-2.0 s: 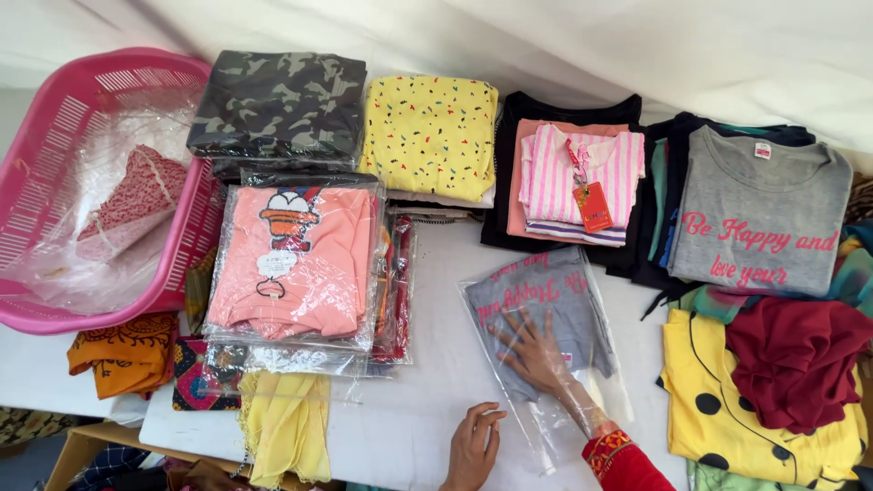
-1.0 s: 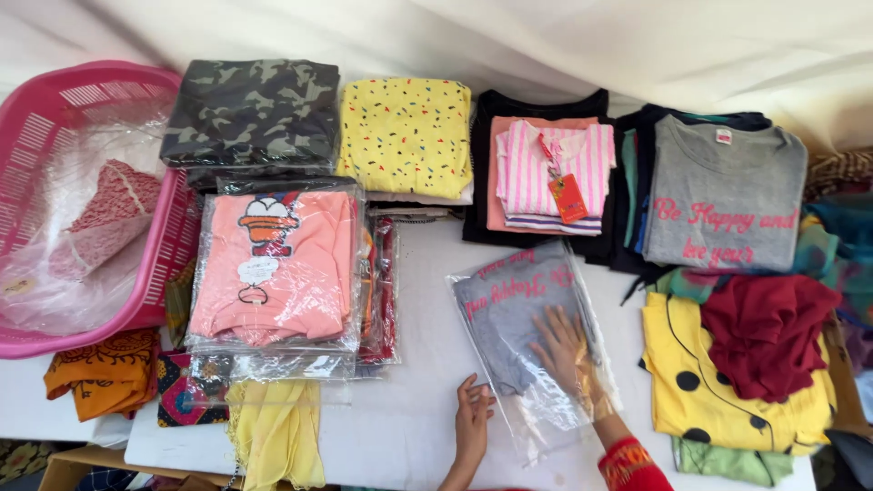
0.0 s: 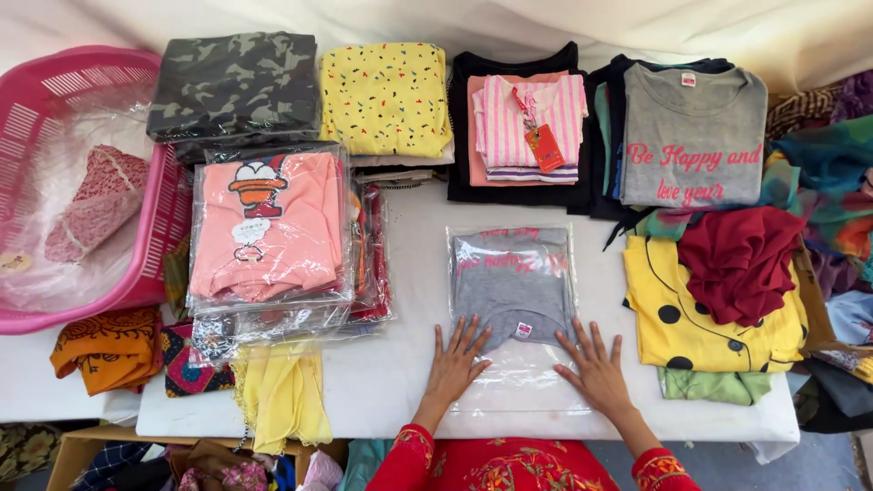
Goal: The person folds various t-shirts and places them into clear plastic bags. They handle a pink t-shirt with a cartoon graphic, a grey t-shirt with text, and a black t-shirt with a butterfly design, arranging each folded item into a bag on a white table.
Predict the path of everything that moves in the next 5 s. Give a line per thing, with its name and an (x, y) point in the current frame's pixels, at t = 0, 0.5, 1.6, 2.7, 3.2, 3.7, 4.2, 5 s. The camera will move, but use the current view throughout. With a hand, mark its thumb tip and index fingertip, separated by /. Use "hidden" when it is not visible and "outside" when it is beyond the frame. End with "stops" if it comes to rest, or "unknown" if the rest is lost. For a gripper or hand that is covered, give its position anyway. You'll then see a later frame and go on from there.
grey text t-shirt in clear plastic bag: (513, 303) (515, 314) (525, 278) (512, 311) (511, 313) (436, 211) (278, 225) (277, 228)
left hand: (491, 362)/(489, 327) (457, 352)/(449, 336) (458, 330)/(442, 294) (456, 361)/(451, 359) (450, 344)/(447, 337) (340, 268)/(334, 252) (184, 274)/(161, 260) (274, 228)/(234, 188)
right hand: (555, 368)/(558, 331) (585, 355)/(582, 345) (606, 321)/(604, 317) (576, 344)/(583, 338) (577, 358)/(578, 351) (527, 282)/(532, 265) (358, 266)/(377, 227) (290, 240)/(297, 170)

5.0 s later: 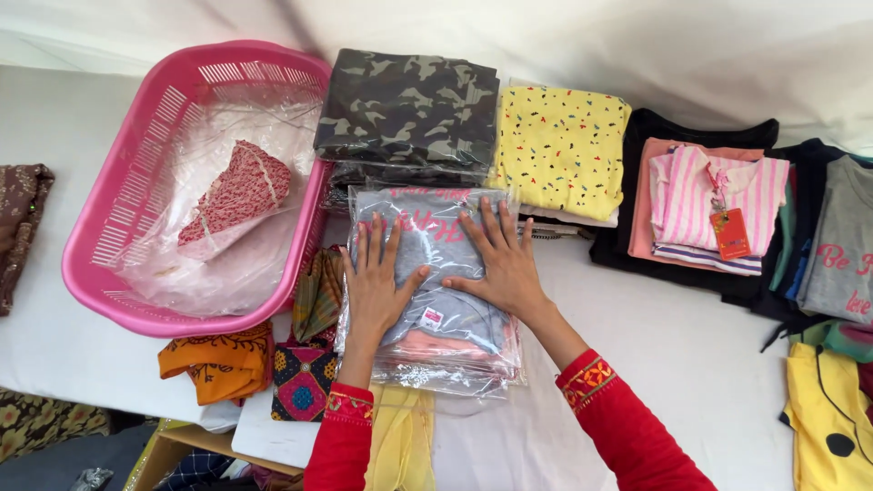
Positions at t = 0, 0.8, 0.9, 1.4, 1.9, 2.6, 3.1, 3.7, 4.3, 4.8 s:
clear plastic bag: hidden hidden hidden hidden (201, 252) (191, 250) (240, 227) (574, 392) (585, 403) (625, 405)
pink patterned cloth: (239, 194) (239, 194) (239, 194) (239, 194) (239, 194) (259, 206) (278, 240) stops
left hand: (428, 271)/(395, 221) (429, 273)/(399, 224) (428, 274)/(399, 225) (421, 287)/(415, 256) (233, 253)/(220, 222) (206, 222)/(191, 235) (300, 220)/(269, 188) (652, 454)/(653, 449) (652, 480)/(663, 467) (644, 482)/(635, 445)
right hand: (443, 287)/(464, 213) (442, 290)/(465, 220) (442, 290)/(466, 221) (482, 311)/(478, 264) (617, 385)/(613, 370) (627, 403)/(623, 391) (646, 431)/(640, 419) (701, 481)/(742, 429) (683, 429)/(692, 407) (690, 420)/(694, 403)

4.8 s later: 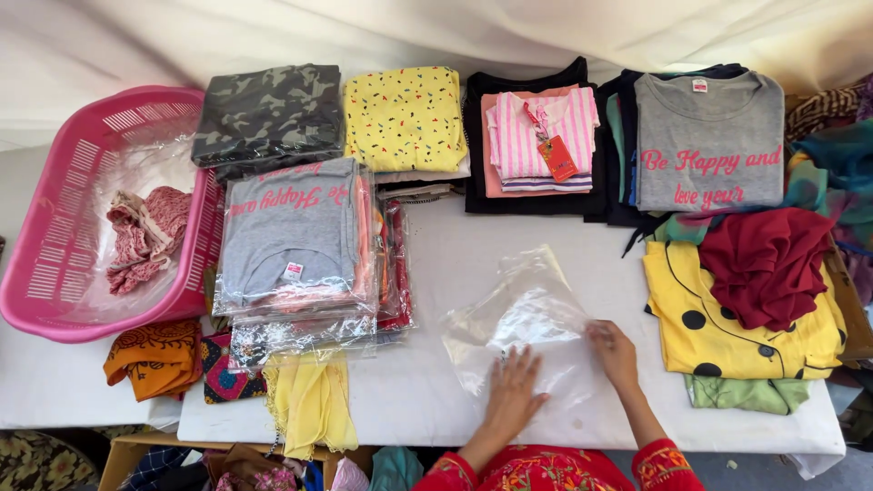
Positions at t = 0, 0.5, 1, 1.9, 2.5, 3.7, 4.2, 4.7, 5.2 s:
clear plastic bag: (525, 334) (518, 310) (541, 348) (543, 343) (539, 315) (524, 344) (505, 302) stops
grey t-shirt with pink text: (709, 143) (709, 143) (709, 143) (709, 143) (709, 143) (709, 143) (709, 143) (700, 166) (719, 166)
left hand: (551, 397)/(541, 367) (533, 390)/(529, 342) (471, 281)/(463, 273) (482, 274)/(473, 273) (540, 358)/(513, 318) (553, 357)/(541, 315) (557, 347)/(540, 306) (561, 363)/(556, 318) (560, 364)/(555, 318)
right hand: (585, 334)/(588, 319) (496, 382)/(496, 355) (543, 368)/(556, 326) (557, 344)/(564, 302) (577, 339)/(604, 308) (504, 367)/(494, 349) (541, 309)/(550, 269) (625, 173)/(656, 150) (718, 156)/(730, 141)

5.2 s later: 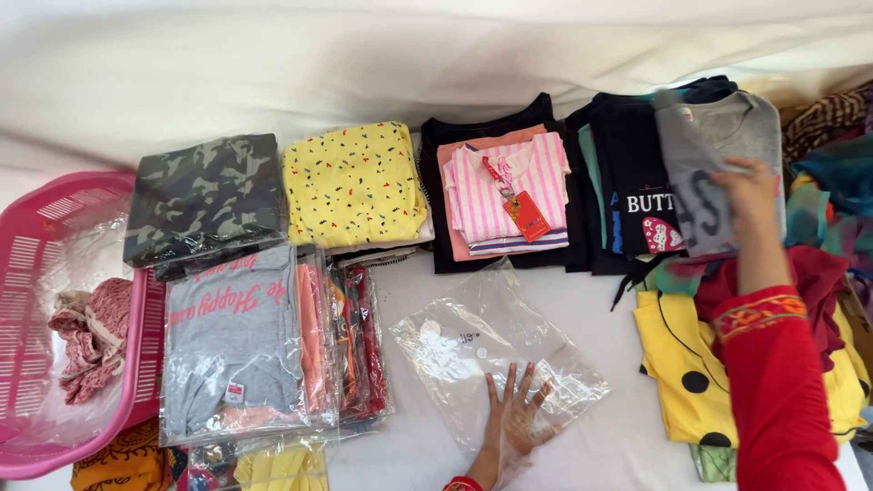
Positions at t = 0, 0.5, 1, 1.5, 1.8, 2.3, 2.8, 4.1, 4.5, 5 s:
grey t-shirt with pink text: (720, 173) (743, 181) (733, 180) (745, 177) (742, 179) (725, 173) (732, 175) (724, 174) (743, 174) (736, 175)
right hand: (715, 176)/(727, 158) (751, 182)/(785, 178) (714, 189)/(738, 172) (753, 187)/(784, 175) (746, 183)/(774, 181) (727, 193)/(727, 188) (716, 189)/(716, 182) (737, 172)/(774, 156) (688, 176)/(733, 161) (750, 187)/(812, 185)

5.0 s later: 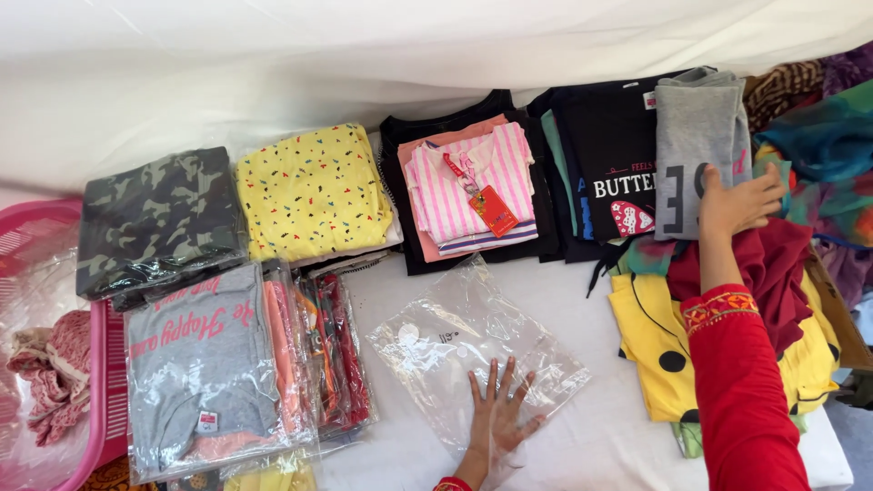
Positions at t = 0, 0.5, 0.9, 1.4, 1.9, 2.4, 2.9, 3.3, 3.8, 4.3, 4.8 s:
clear plastic bag: (477, 357) (480, 359) (480, 359) (480, 359) (481, 358) (480, 352) (473, 362) (471, 381) (465, 373) (458, 363) (464, 367)
grey t-shirt with pink text: (701, 155) (682, 150) (695, 154) (691, 152) (699, 152) (624, 289) (568, 438) (626, 447) (566, 416) (569, 471) (593, 451)
left hand: (545, 418)/(532, 370) (546, 418)/(532, 371) (547, 418)/(533, 372) (546, 417)/(533, 371) (546, 421)/(519, 373) (542, 422)/(549, 383) (562, 438)/(550, 388) (576, 454)/(560, 383) (543, 420)/(538, 381) (532, 397)/(540, 379) (522, 392)/(541, 364)
right hand: (715, 166)/(775, 161) (663, 187)/(675, 169) (672, 182)/(714, 148) (673, 178)/(709, 142) (701, 156)/(726, 146) (647, 313)/(649, 294) (587, 442)/(562, 407) (654, 467)/(651, 433) (580, 427)/(580, 404) outside/(603, 474) outside/(623, 463)

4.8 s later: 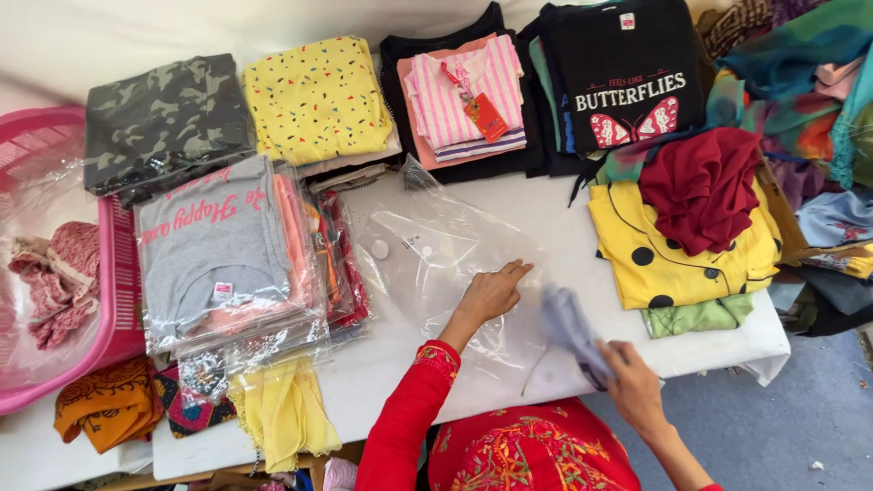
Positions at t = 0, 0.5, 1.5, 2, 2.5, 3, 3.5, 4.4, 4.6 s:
clear plastic bag: (457, 273) (451, 265) (454, 268) (455, 257) (449, 226) (449, 226) (449, 226) (440, 210) (444, 206)
grey t-shirt with pink text: (576, 334) (544, 376) (547, 336) (536, 337) (520, 290) (519, 280) (522, 284) (513, 267) (503, 256)
left hand: (512, 290)/(529, 263) (531, 301)/(540, 284) (515, 278)/(520, 271) (524, 273)/(528, 266) (556, 350)/(555, 340) (527, 319)/(529, 287) (519, 332)/(492, 320) (523, 279)/(527, 256) (520, 288)/(527, 265)
right hand: (614, 374)/(602, 338) (589, 398)/(557, 375) (586, 367)/(562, 338) (548, 336)/(537, 304) (543, 292)/(542, 279) (534, 273)/(526, 262) (549, 244)/(554, 230) (501, 273)/(488, 245) (477, 274)/(468, 232)

